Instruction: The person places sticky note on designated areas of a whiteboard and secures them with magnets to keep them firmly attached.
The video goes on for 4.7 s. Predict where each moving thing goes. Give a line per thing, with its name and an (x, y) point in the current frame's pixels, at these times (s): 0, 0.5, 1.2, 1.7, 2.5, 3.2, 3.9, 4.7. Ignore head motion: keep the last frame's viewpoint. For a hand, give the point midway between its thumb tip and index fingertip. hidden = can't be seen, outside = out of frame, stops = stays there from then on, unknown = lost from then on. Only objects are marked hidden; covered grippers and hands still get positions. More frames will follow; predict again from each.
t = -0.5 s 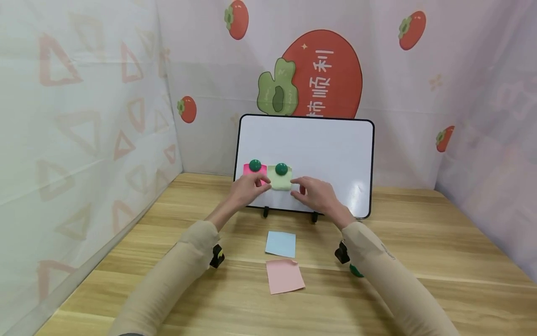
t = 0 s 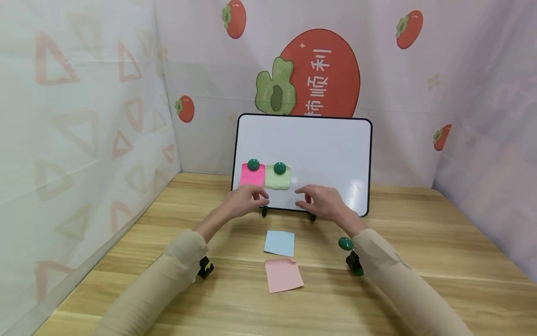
left hand: (268, 202) (267, 218) (264, 251) (265, 261) (264, 266) stops
right hand: (296, 200) (309, 213) (320, 231) (329, 242) (338, 253) (348, 260) (358, 268) (360, 270)

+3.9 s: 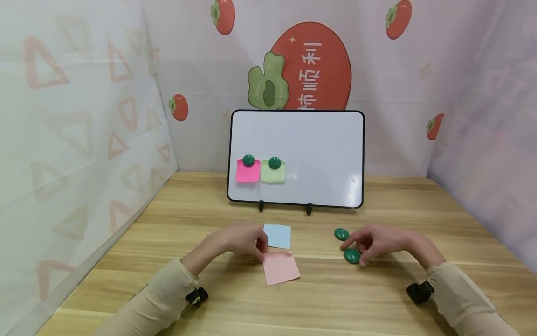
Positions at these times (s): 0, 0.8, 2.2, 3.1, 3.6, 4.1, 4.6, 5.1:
light pink sticky note: (281, 268) (279, 272) (275, 274) (282, 266) (284, 258) (287, 247) (289, 233) (297, 215)
round green magnet: (352, 256) (354, 257) (348, 256) (345, 251) (344, 248) stops
left hand: (262, 261) (262, 263) (262, 262) (267, 256) (269, 247) (273, 235) (276, 222) (284, 205)
right hand: (353, 258) (355, 260) (350, 259) (346, 254) (345, 251) stops

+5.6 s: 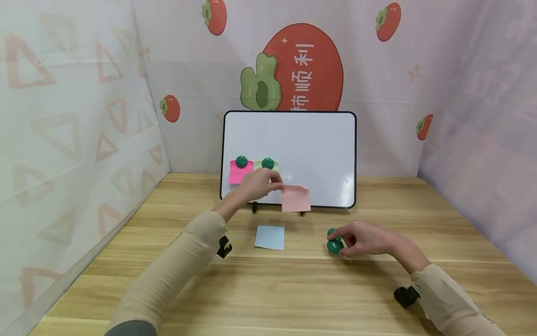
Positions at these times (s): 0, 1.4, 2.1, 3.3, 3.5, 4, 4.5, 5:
light pink sticky note: (295, 199) (293, 175) (293, 170) stops
round green magnet: (335, 245) (335, 247) (335, 245) (317, 202) (314, 196) (307, 172) (296, 163) (294, 160)
left hand: (284, 189) (283, 164) (283, 160) stops
right hand: (336, 249) (336, 250) (336, 249) (317, 205) (314, 199) (306, 175) (296, 164) (292, 160)

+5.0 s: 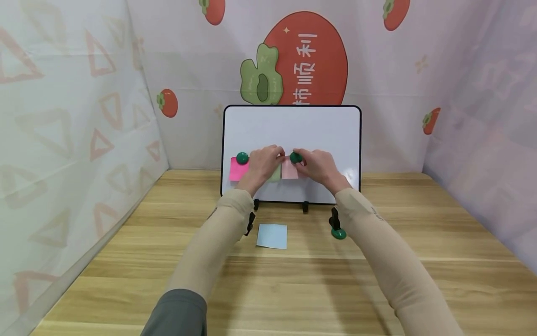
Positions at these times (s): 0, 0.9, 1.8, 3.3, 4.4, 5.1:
left hand: (285, 156) (286, 158) (289, 167) (268, 204) (263, 216) (265, 229)
right hand: (295, 158) (294, 157) (295, 171) (312, 205) (325, 220) (332, 227)

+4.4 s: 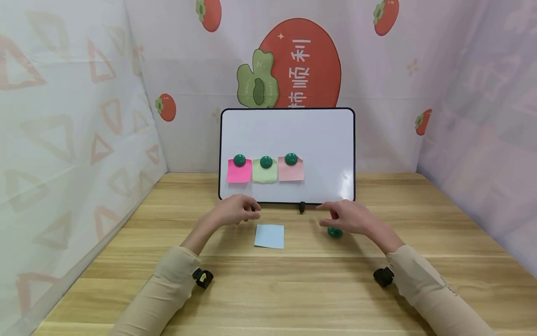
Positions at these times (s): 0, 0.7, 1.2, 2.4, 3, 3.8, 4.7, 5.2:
light blue sticky note: (269, 236) (269, 236) (270, 238) (279, 228) (279, 228) (285, 210) (308, 187) (315, 175)
left hand: (260, 216) (262, 229) (260, 236) (262, 232) (264, 225) (273, 209) (297, 187) (306, 173)
right hand: (321, 219) (328, 225) (332, 230) stops

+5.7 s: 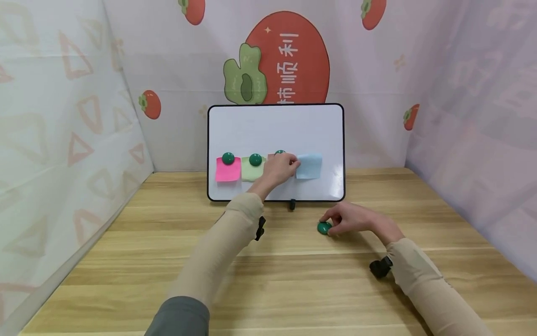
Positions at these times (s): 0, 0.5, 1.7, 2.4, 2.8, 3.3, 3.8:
round green magnet: (324, 228) (324, 227) (314, 183) (310, 159) stops
right hand: (325, 230) (325, 228) (315, 186) (312, 159) stops

